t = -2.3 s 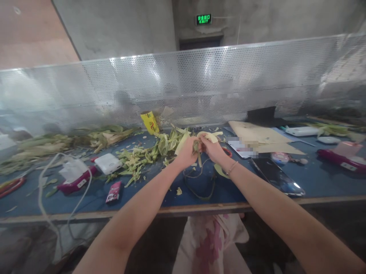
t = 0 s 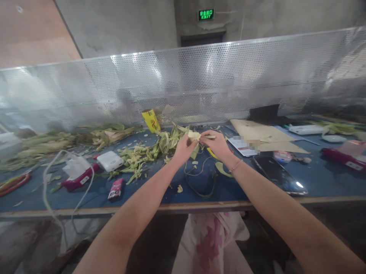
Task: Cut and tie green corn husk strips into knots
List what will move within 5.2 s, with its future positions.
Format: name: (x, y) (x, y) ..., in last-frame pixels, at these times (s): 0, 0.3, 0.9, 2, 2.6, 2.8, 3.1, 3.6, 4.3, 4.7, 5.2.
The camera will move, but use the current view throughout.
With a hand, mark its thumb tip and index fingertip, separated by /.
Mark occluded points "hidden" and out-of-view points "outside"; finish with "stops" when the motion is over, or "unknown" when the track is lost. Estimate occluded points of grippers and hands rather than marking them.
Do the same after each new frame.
right hand: (199, 138)/(200, 138) (198, 140)/(198, 141) (198, 138)/(201, 145) (197, 141)/(202, 146) (198, 141)/(203, 144) (199, 139)/(202, 141) (200, 137)/(206, 141) (202, 135)/(204, 137) (200, 142)/(199, 140) (200, 144)/(198, 141) (201, 141)/(202, 131)

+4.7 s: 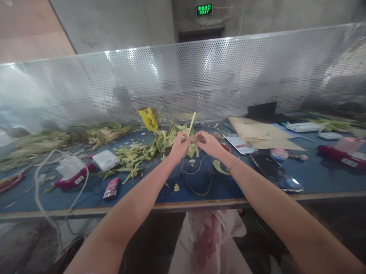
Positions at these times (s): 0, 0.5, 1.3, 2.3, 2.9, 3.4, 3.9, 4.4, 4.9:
left hand: (194, 137)/(187, 139) (194, 137)/(190, 140) (192, 145)/(190, 141) (195, 143)/(195, 138) (193, 146)/(195, 140) (190, 145)/(193, 138) unknown
right hand: (197, 142)/(195, 139) (198, 139)/(198, 130) (201, 131)/(204, 125) (193, 145)/(194, 125) (196, 138)/(198, 138) (197, 137)/(197, 136) (196, 145)/(194, 142) (195, 143)/(196, 143) (202, 134)/(199, 131)

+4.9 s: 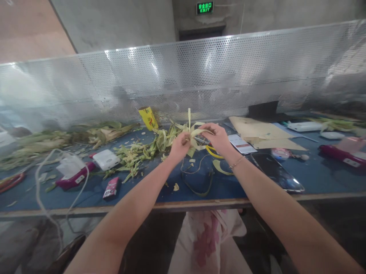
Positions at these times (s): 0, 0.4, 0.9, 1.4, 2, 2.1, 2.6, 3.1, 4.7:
left hand: (191, 143)/(192, 136) (192, 139)/(192, 139) (191, 139)/(195, 134) (197, 143)/(198, 136) (194, 142)/(188, 126) (194, 143)/(190, 127) (199, 147)/(191, 130) (198, 147)/(197, 136) unknown
right hand: (202, 133)/(199, 130) (194, 143)/(196, 137) (191, 146)/(194, 142) (199, 133)/(198, 134) (200, 130)/(201, 130) (202, 128)/(201, 130) (200, 138)/(201, 126) (200, 133)/(201, 141) (191, 144)/(190, 148)

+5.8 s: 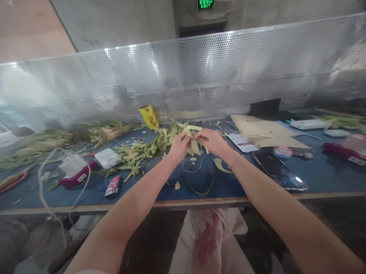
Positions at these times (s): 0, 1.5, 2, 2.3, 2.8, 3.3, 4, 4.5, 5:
left hand: (194, 134)/(194, 136) (198, 138)/(195, 139) (194, 139)/(192, 138) (194, 140)/(194, 138) (198, 146)/(197, 145) unknown
right hand: (199, 138)/(195, 141) (198, 135)/(202, 141) (201, 144)/(201, 144) (205, 136)/(204, 134) (203, 144)/(194, 143) (197, 138)/(196, 138) (196, 143)/(192, 141) (204, 143)/(191, 135) (200, 138)/(193, 129)

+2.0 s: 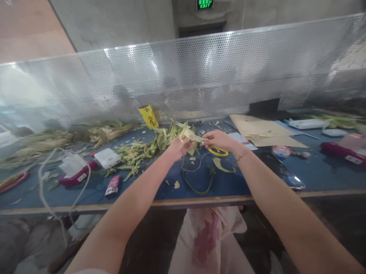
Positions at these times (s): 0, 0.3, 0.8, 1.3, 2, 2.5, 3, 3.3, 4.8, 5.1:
left hand: (193, 138)/(191, 138) (194, 140)/(193, 138) (197, 146)/(197, 145) unknown
right hand: (200, 144)/(201, 143) (204, 135)/(203, 134) (202, 143)/(193, 143) (196, 138)/(195, 138) (196, 143)/(192, 141) (203, 142)/(190, 135) (199, 138)/(192, 128) (195, 139)/(193, 138) (199, 135)/(195, 134) (197, 137)/(195, 133)

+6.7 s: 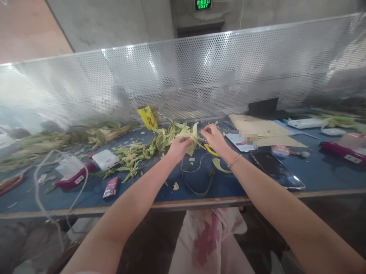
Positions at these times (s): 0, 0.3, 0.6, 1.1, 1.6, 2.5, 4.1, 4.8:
left hand: (196, 139)/(193, 139) (199, 141)/(195, 141) (201, 143)/(193, 142) (202, 144)/(198, 146) (200, 149)/(198, 149) (198, 136)/(194, 144) (185, 134)/(187, 140) (190, 134)/(190, 141)
right hand: (201, 131)/(202, 133) (198, 132)/(200, 139) (201, 131)/(203, 136) (200, 130)/(198, 133) (200, 132)/(198, 133) (201, 128)/(201, 131) (194, 138)/(190, 138) (201, 129)/(199, 131)

